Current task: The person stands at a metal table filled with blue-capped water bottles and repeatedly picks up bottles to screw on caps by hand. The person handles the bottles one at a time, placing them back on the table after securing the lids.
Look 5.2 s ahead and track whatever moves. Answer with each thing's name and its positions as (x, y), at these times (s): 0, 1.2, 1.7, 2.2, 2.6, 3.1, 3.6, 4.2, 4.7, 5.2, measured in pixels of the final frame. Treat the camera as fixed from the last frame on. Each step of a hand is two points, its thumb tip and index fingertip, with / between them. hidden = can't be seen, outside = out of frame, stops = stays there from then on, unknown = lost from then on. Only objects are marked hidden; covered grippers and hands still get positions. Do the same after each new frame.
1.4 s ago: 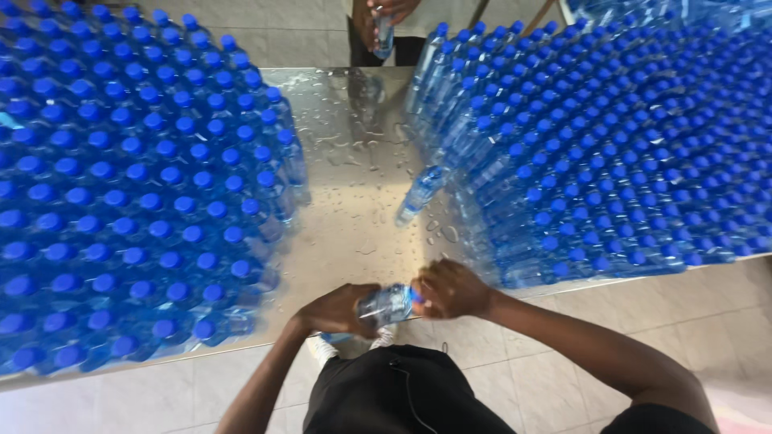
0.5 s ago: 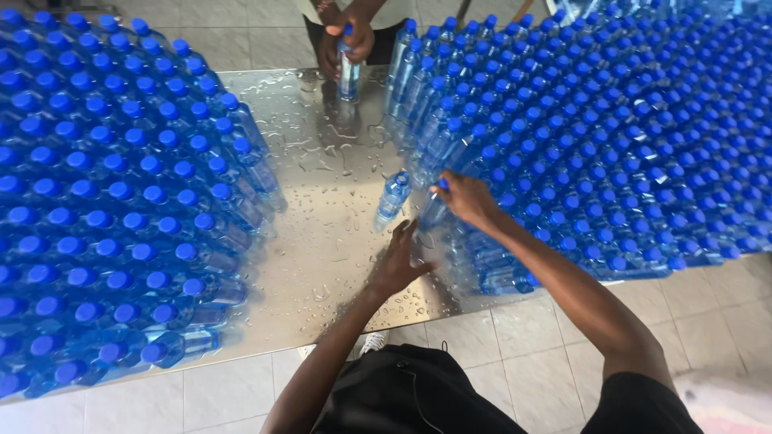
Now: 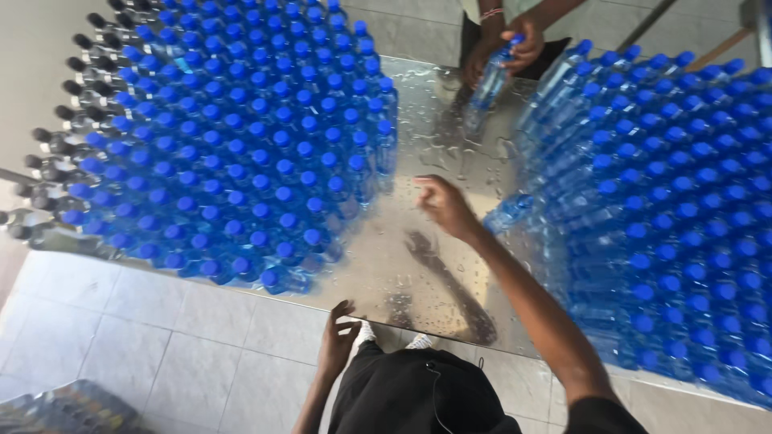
uncapped water bottle: (507, 213) (504, 218) (508, 219) (508, 219) (508, 219) (508, 219) (508, 219) (508, 219) (498, 267) (486, 297)
blue-capped water bottle: hidden (407, 268) (415, 276) (406, 272) (417, 276) (417, 270) (424, 275) (422, 267) stops
blue bottle cap: hidden (412, 266) (416, 271) (402, 265) (424, 272) hidden hidden (388, 252) (391, 266) (400, 265)
left hand: (362, 323)/(349, 301) (431, 269)/(415, 260) (418, 273)/(430, 253) (421, 260)/(412, 252) (423, 279)/(435, 263) (432, 253)/(419, 253) (418, 278)/(435, 272) (398, 261)/(394, 242) (392, 268)/(395, 258) (405, 273)/(402, 257)
right hand: (419, 200)/(419, 180) (488, 216)/(529, 205) (395, 291)/(404, 251) (405, 276)/(403, 270) (401, 284)/(410, 268) (401, 281)/(412, 255) (401, 278)/(411, 258) (484, 221)/(546, 215) (473, 270)/(492, 245) (464, 305)/(477, 277)

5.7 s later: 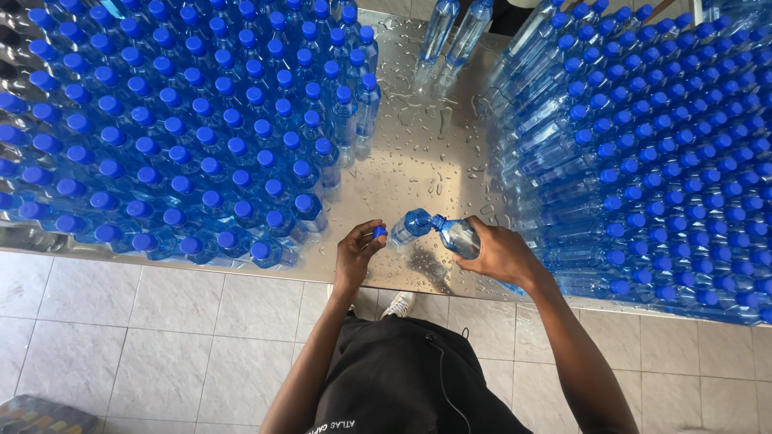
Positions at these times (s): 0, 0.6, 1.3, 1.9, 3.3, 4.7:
uncapped water bottle: (472, 248) (471, 247) (470, 179) stops
blue-capped water bottle: (410, 227) (410, 227) (406, 227) (407, 227) (412, 224) (424, 262)
blue bottle cap: (379, 230) (380, 230) (415, 222) (412, 223) (422, 219) (468, 259)
left hand: (384, 237)/(379, 222) (386, 237)/(381, 221) (424, 231)/(418, 214) (420, 229)/(419, 211) (434, 239)/(411, 199) (442, 289)/(453, 257)
right hand: (453, 261)/(462, 231) (451, 261)/(459, 231) (451, 176)/(483, 159) (418, 211)/(418, 197) (422, 230)/(420, 212) (469, 254)/(479, 272)

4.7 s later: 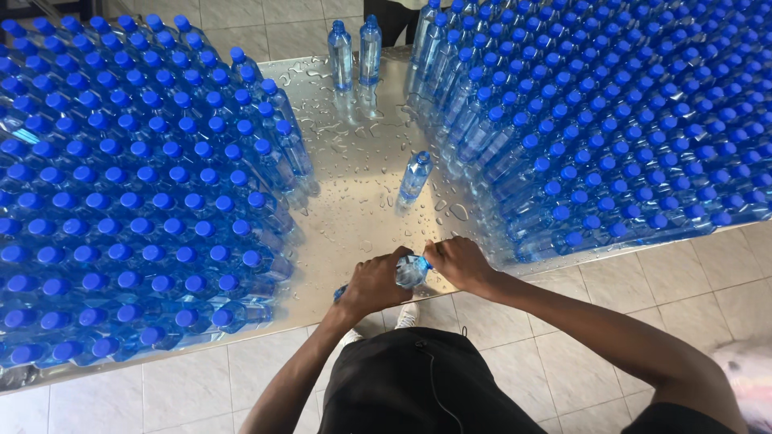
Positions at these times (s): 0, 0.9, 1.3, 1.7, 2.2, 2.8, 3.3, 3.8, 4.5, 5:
blue-capped water bottle: (388, 276) (454, 229) (485, 162) hidden hidden hidden hidden hidden hidden hidden
blue bottle cap: (428, 260) (465, 219) hidden hidden hidden hidden hidden hidden hidden hidden
blue-capped water bottle: (273, 213) (273, 213) (273, 213) (280, 215) (336, 257) (377, 265) (389, 290) (417, 283) (468, 206) hidden
left hand: (410, 296)/(414, 263) (465, 250)/(448, 210) (397, 279)/(378, 250) (349, 314)/(330, 295) (357, 288)/(302, 255) (389, 280)/(381, 244) (409, 304)/(410, 271) (434, 294)/(432, 265) (467, 238)/(447, 197) (358, 317)/(341, 293)
right hand: (426, 255)/(443, 269) (461, 220)/(457, 214) (482, 152)/(491, 141) (289, 226)/(278, 196) (347, 275)/(343, 240) (389, 257)/(396, 246) (419, 274)/(431, 270) (446, 267)/(455, 262) (475, 192)/(479, 180) (333, 194)/(330, 162)

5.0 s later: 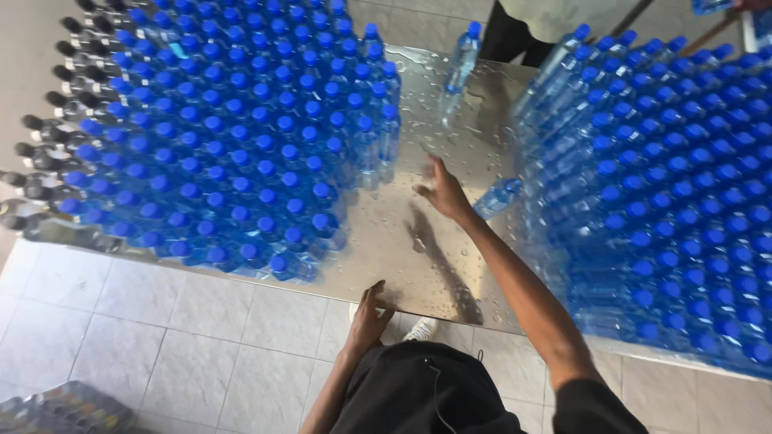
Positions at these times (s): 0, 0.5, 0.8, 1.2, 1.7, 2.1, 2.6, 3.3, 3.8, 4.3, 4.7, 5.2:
blue-capped water bottle: (367, 147) (398, 193) (410, 250) (432, 253) (454, 290) (457, 294) (485, 286) hidden hidden hidden hidden hidden
blue-capped water bottle: (328, 230) (328, 230) (328, 230) (328, 230) (328, 230) (328, 230) (328, 230) (328, 230) (359, 251) (425, 270) (437, 264) (443, 257)
left hand: (393, 308)/(385, 280) (386, 283)/(369, 255) (425, 283)/(395, 224) (444, 274)/(437, 237) (453, 311)/(463, 278) (468, 318)/(475, 282) (504, 302)/(509, 273) (387, 308)/(379, 279) (351, 295)/(334, 270) (420, 224)/(425, 219) (427, 218)/(432, 215) (441, 220)/(450, 216)
right hand: (415, 186)/(425, 155) (385, 201)/(407, 169) (425, 266)/(431, 226) (443, 248)/(461, 249) (475, 280)/(485, 285) (488, 294)/(499, 286) (522, 277)/(526, 279) (430, 260)/(429, 232) (346, 264)/(362, 234) (413, 272)/(423, 256) (426, 264)/(433, 264) (424, 264)/(441, 243)

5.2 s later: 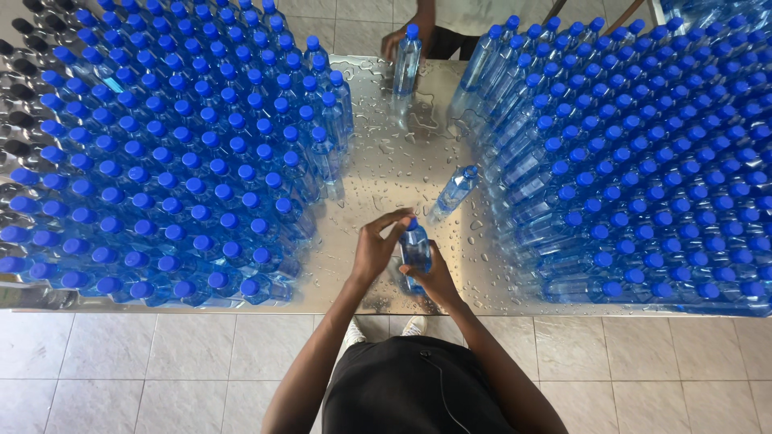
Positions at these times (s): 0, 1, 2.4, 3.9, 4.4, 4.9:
blue-capped water bottle: (415, 254) (399, 246) (387, 262) (542, 261) hidden hidden
blue-capped water bottle: (296, 219) (296, 219) (296, 219) (296, 219) (296, 219) (357, 261)
left hand: (407, 219)/(415, 213) (419, 261)/(403, 230) (406, 280)/(401, 245) (513, 278)/(509, 242) (363, 317)/(352, 298) (369, 292)/(330, 261)
right hand: (398, 264)/(412, 242) (431, 258)/(427, 236) (417, 245)/(440, 253) (554, 251)/(566, 241) (327, 245)/(323, 211) (372, 262)/(372, 246)

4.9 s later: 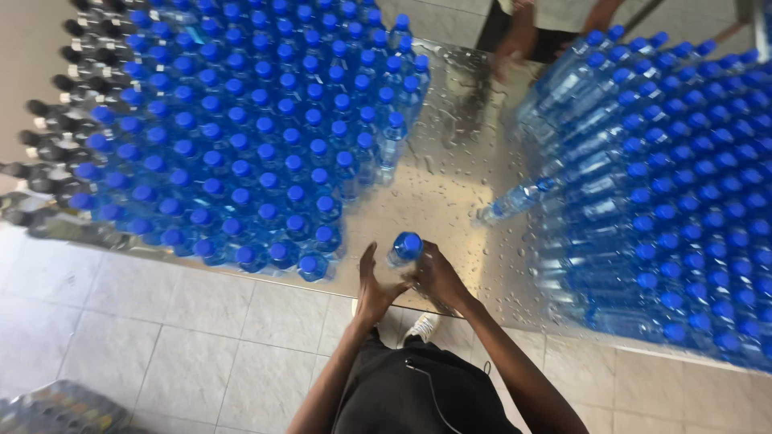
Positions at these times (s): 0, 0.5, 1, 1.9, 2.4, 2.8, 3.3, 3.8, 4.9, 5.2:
blue-capped water bottle: (404, 251) (452, 260) (448, 263) (457, 272) (441, 292) (479, 325) (591, 315) hidden hidden hidden
blue-capped water bottle: (315, 266) (315, 266) (315, 266) (315, 266) (315, 266) (315, 266) (315, 266) hidden (402, 280) (458, 268)
left hand: (412, 284)/(376, 246) (462, 271)/(441, 254) (451, 272)/(429, 260) (456, 288)/(449, 257) (446, 314)/(440, 281) (483, 348)/(485, 312) (567, 338)/(568, 294) (415, 314)/(418, 289) (402, 307)/(378, 262) (475, 305)/(464, 235)
right hand: (418, 254)/(418, 238) (481, 237)/(474, 221) (471, 230)/(462, 222) (475, 247)/(496, 264) (480, 277)/(488, 291) (512, 322)/(513, 321) (594, 318)/(597, 311) (582, 291)/(600, 280) (391, 298)/(417, 270) (445, 288)/(469, 263)

